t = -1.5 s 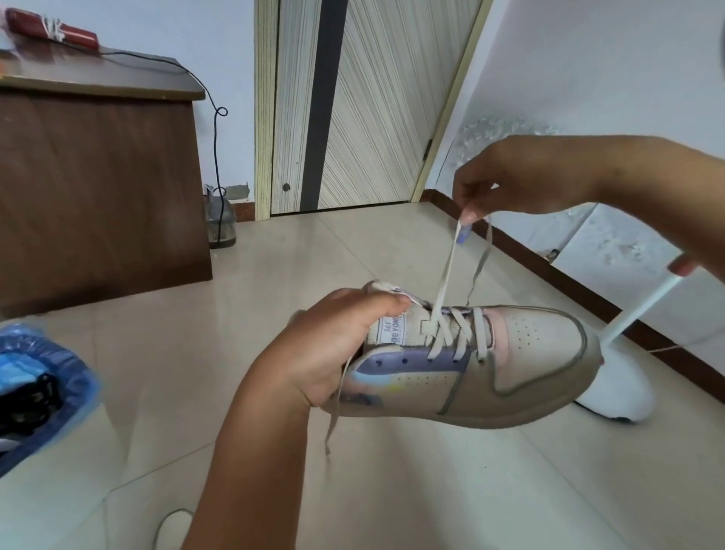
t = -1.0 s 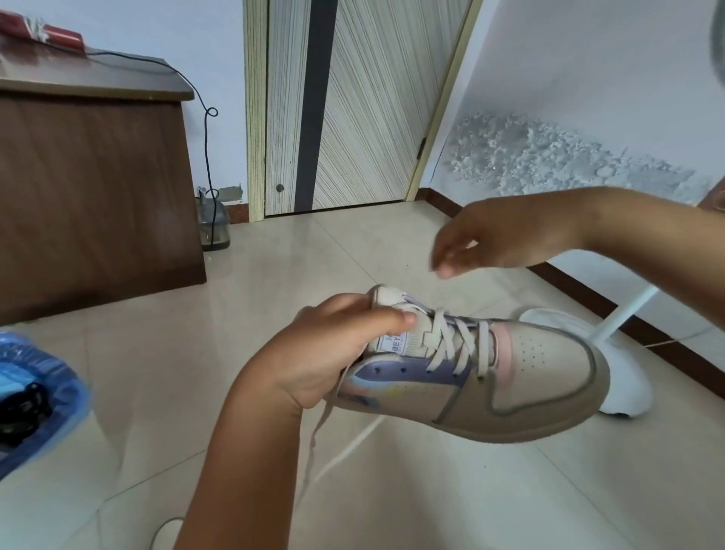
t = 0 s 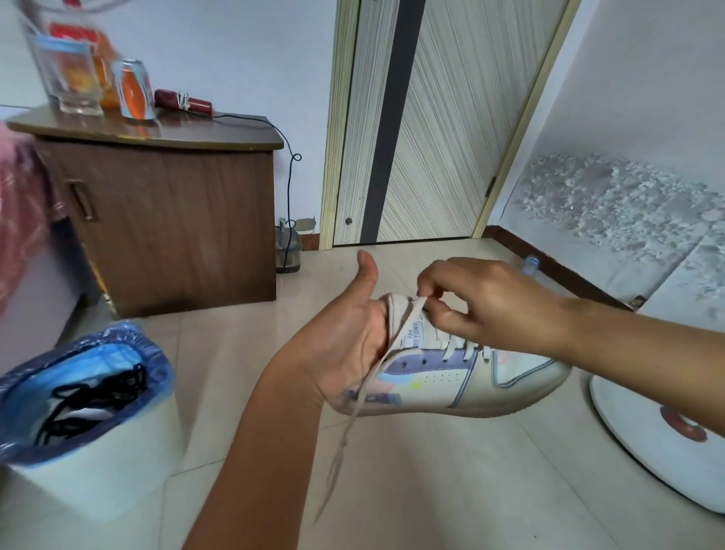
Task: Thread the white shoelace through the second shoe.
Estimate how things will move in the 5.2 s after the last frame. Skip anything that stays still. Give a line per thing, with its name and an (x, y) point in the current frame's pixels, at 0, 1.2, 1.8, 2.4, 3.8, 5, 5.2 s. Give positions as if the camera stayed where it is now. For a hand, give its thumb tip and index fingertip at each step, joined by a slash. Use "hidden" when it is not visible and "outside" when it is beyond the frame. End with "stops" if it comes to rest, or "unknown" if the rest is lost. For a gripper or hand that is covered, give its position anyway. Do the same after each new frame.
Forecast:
white and purple sneaker: (447, 369) (311, 468) (353, 458) (358, 479) (311, 416) (324, 357) (316, 412)
white shoelace: (417, 312) (418, 362) (354, 409) (354, 445) (302, 381) (321, 361) (335, 415)
left hand: (374, 253)/(450, 314) (314, 384)/(326, 447) (311, 318)/(328, 396) (318, 326)/(313, 419) (265, 349)/(301, 372) (305, 372)/(314, 363) (311, 415)/(308, 410)
right hand: (426, 301)/(424, 294) (539, 254)/(533, 255) (377, 317)/(361, 313) (348, 427)/(341, 402) (310, 393)/(311, 371) (329, 386)/(335, 395) (366, 418)/(367, 430)

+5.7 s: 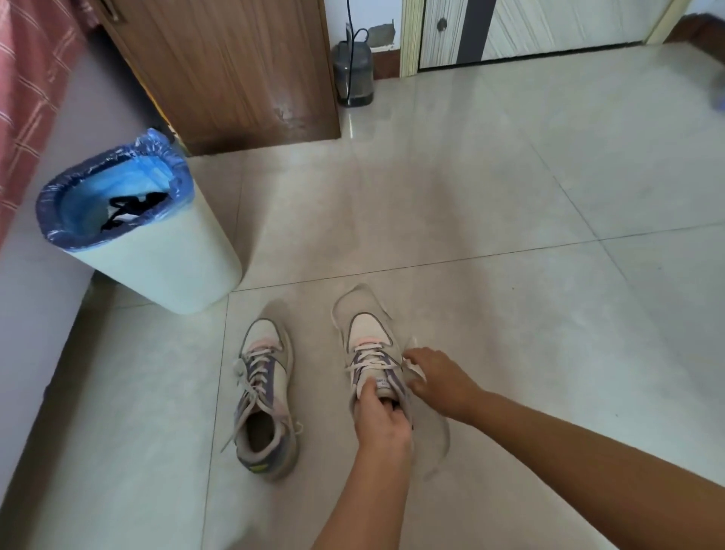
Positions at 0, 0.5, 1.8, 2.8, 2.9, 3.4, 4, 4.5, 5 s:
white and purple sneaker: (372, 361) (370, 365) (402, 390) (393, 380) (393, 381) (391, 379) (390, 376) (400, 373) (413, 383)
white shoelace: (374, 357) (376, 367) (407, 376) (390, 371) (389, 371) (390, 371) (389, 370) (397, 370) (416, 365)
left hand: (377, 376)/(378, 371) (377, 383)/(378, 375) (376, 377)/(383, 386) (412, 394)/(419, 396) (411, 394)/(418, 395) (408, 388)/(414, 388) (397, 395)/(411, 389) (406, 385)/(408, 387) (396, 418)/(390, 427)
right hand: (410, 377)/(404, 356) (440, 390)/(428, 375) (529, 365)/(530, 361) (416, 380)/(422, 372) (417, 383)/(423, 374) (416, 388)/(420, 380) (406, 389)/(408, 373) (409, 415)/(421, 376) (420, 397)/(455, 363)

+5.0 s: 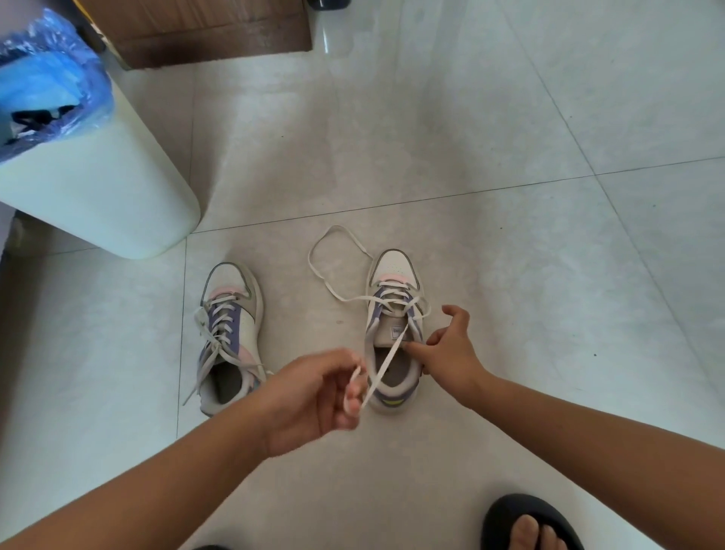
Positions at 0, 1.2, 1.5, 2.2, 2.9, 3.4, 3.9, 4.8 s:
white and purple sneaker: (393, 327) (395, 325) (393, 327) (405, 325) (406, 324) (410, 322) (403, 318) (401, 321)
white shoelace: (394, 308) (397, 310) (398, 320) (403, 309) (402, 294) (404, 293) (392, 292) (389, 302)
left hand: (371, 366)/(364, 375) (383, 438)/(354, 451) (360, 530)/(331, 516) (394, 300)/(370, 307) (302, 161)/(307, 190) (207, 3)/(236, 7) (376, 304)/(377, 300) (389, 312)/(393, 320)
right hand: (400, 341)/(438, 306) (406, 337)/(428, 318) (407, 331)/(431, 321) (420, 332)/(431, 319) (421, 326)/(435, 318) (423, 323)/(437, 314) (405, 314)/(402, 310) (399, 312)/(393, 308)

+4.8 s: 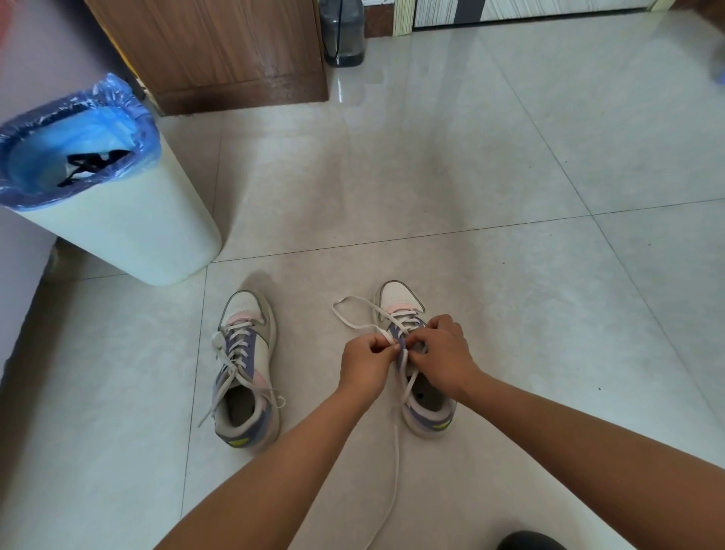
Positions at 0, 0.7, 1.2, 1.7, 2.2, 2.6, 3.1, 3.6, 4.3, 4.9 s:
white shoelace: (397, 331) (411, 360) (397, 330) (401, 354) (404, 359) (403, 345) (405, 342) (403, 336) stops
left hand: (397, 341)/(400, 348) (391, 362)/(384, 372) (395, 359)/(381, 368) (394, 356)/(383, 370) (401, 371)/(394, 390) (370, 350)/(368, 363) (364, 364)/(353, 368) (320, 312)/(312, 335) (197, 266)/(211, 269) (383, 337)/(382, 339)
right hand: (406, 341)/(400, 337) outside/(591, 526) (419, 354)/(411, 341) (423, 425)/(429, 431) (406, 371)/(422, 392) (435, 347)/(434, 362) (470, 336)/(478, 340) (500, 341)/(514, 341) (473, 342)/(478, 337) (411, 362)/(403, 370)

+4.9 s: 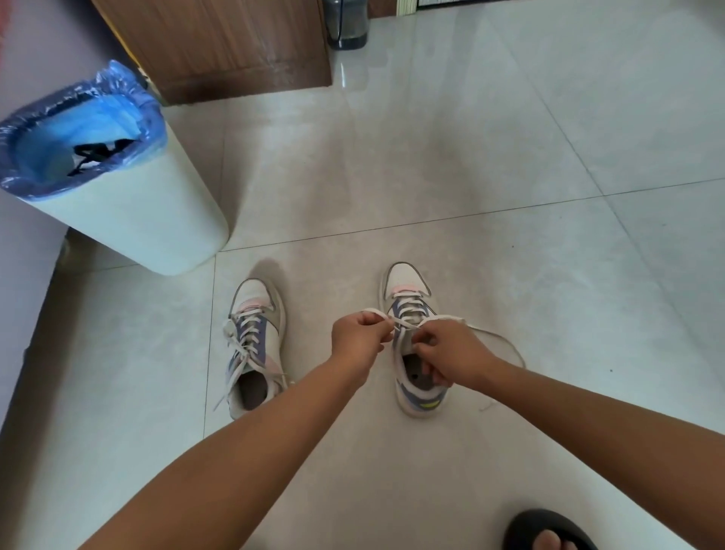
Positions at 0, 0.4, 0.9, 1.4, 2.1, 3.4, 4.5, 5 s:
white and purple sneaker: (410, 331) (412, 332) (411, 332) (409, 325) (415, 333) (425, 320) stops
white shoelace: (410, 318) (412, 318) (409, 319) (410, 317) (422, 322) (468, 329) (449, 319) (448, 316)
left hand: (393, 323)/(393, 324) (394, 327)/(393, 331) (396, 332)/(395, 334) (404, 356)/(395, 356) (398, 347)/(390, 351) (423, 327)/(421, 341) (441, 326)/(431, 347) (439, 325)/(429, 347)
right hand: (422, 346)/(414, 355) (413, 347)/(412, 353) (410, 348)/(407, 351) (418, 348)/(411, 347) (500, 438)/(489, 418) (658, 369)/(652, 380) (475, 332)/(468, 304) (503, 326)/(506, 327)

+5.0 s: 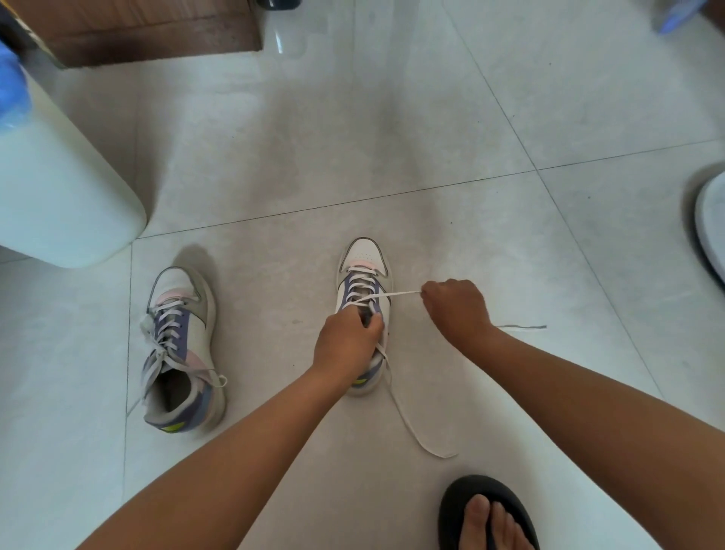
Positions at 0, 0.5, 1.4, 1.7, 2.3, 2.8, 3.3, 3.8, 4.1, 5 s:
white and purple sneaker: (365, 301) (366, 300) (363, 301) (362, 301) (357, 300) (357, 312) (356, 313) (355, 310) (356, 310) (360, 307)
white shoelace: (383, 295) (405, 295) (373, 300) (372, 300) (373, 303) (359, 307) (357, 348) (355, 316) (357, 305) (363, 302)
left hand: (373, 306)/(364, 328) (376, 306)/(367, 329) (366, 319)/(380, 318) (367, 317)/(378, 313) (365, 317)/(368, 328) (323, 331)/(322, 346) (321, 537)/(317, 538) (328, 325)/(328, 336) (349, 314)/(333, 312) (356, 307)/(342, 304)
right hand: (439, 302)/(441, 303) (574, 296)/(570, 305) (381, 307)/(389, 298) (383, 308)/(390, 300) (369, 322)/(383, 309) (372, 328)/(395, 318) (374, 325)/(387, 314) (367, 295)/(371, 297) (368, 296)/(365, 307) (381, 297)/(382, 307)

